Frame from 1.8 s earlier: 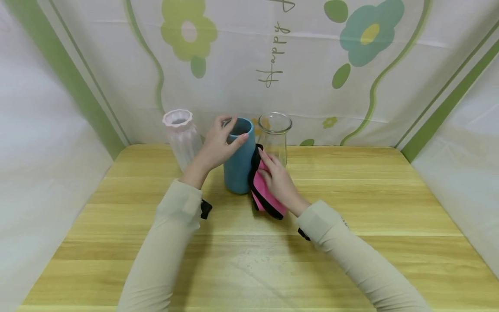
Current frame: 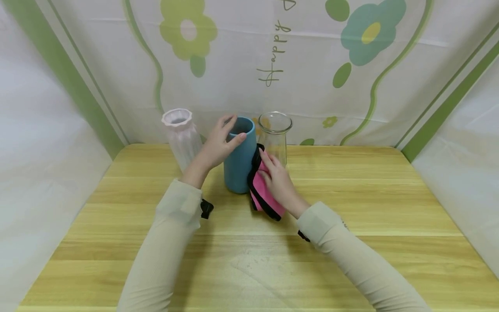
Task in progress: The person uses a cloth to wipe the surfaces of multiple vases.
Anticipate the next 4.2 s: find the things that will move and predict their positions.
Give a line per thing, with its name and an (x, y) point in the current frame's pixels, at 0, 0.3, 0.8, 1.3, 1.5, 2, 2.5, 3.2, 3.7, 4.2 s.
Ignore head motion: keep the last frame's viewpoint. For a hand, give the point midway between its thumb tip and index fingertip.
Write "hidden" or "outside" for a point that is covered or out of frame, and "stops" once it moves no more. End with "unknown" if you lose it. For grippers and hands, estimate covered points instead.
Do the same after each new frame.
pink cloth with black trim: (264, 186) (267, 194) (265, 182) (265, 189) (266, 192) (264, 174) (263, 177) (264, 173) (266, 187) (265, 182)
right hand: (258, 159) (259, 168) (259, 154) (258, 161) (259, 166) (260, 148) (256, 155) (258, 149) (258, 162) (258, 157)

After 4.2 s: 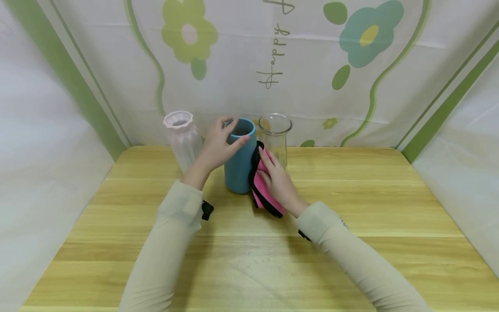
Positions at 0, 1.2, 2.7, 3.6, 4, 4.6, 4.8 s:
pink cloth with black trim: (265, 183) (264, 182) (262, 172) (265, 192) (263, 185) (259, 172) (258, 177)
right hand: (258, 158) (258, 155) (256, 146) (256, 167) (256, 159) (254, 145) (254, 152)

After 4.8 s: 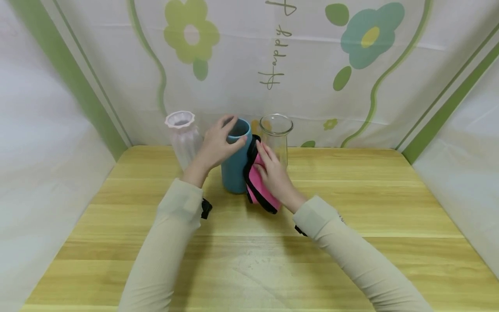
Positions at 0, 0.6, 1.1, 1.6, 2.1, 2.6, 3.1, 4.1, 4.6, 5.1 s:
pink cloth with black trim: (260, 178) (261, 188) (258, 173) (261, 189) (257, 178) (258, 177) (263, 191) (256, 171) (258, 184) (266, 191)
right hand: (255, 152) (255, 161) (254, 148) (254, 164) (253, 152) (253, 152) (254, 165) (253, 146) (253, 160) (259, 168)

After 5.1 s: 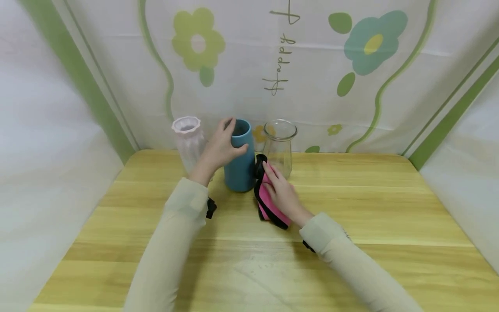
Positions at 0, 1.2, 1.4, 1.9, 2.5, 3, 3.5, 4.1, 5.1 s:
blue vase: (239, 157) (238, 150) (238, 150) (235, 146) stops
pink cloth with black trim: (270, 195) (320, 188) (323, 187) (327, 188) (325, 191) (323, 187) (313, 181) (299, 179) (293, 183)
left hand: (241, 130) (239, 122) (244, 116) (287, 132) (281, 130) (280, 131) (280, 135) stops
right hand: (262, 172) (319, 164) (324, 163) (328, 165) (326, 167) (326, 162) (315, 157) (300, 155) (292, 160)

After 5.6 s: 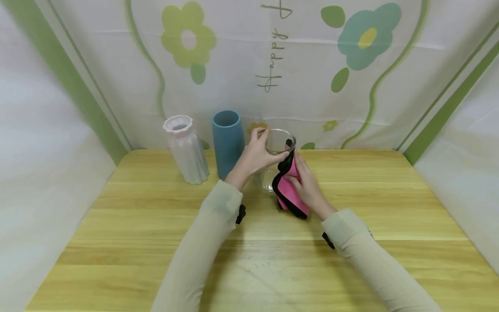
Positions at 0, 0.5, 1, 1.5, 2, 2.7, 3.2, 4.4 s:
pink cloth with black trim: (290, 186) (296, 194) (302, 200) (297, 183) (298, 193) (300, 191) (301, 196) (298, 190)
right hand: (291, 162) (293, 170) (294, 177) (295, 158) (291, 171) (295, 166) (293, 171) (293, 165)

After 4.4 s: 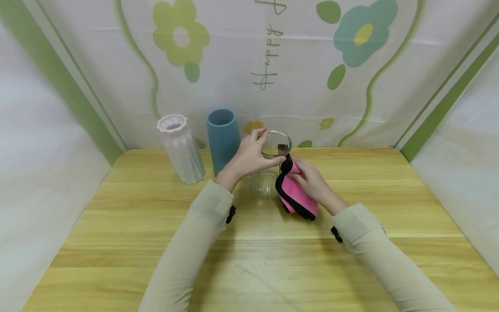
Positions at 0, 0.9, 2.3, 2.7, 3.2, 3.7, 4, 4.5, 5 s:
pink cloth with black trim: (295, 189) (297, 188) (296, 187) (301, 196) (297, 189) (297, 195) (301, 200) (295, 188) (300, 200)
right hand: (289, 164) (293, 162) (291, 163) (292, 174) (292, 164) (291, 172) (292, 176) (291, 163) (291, 178)

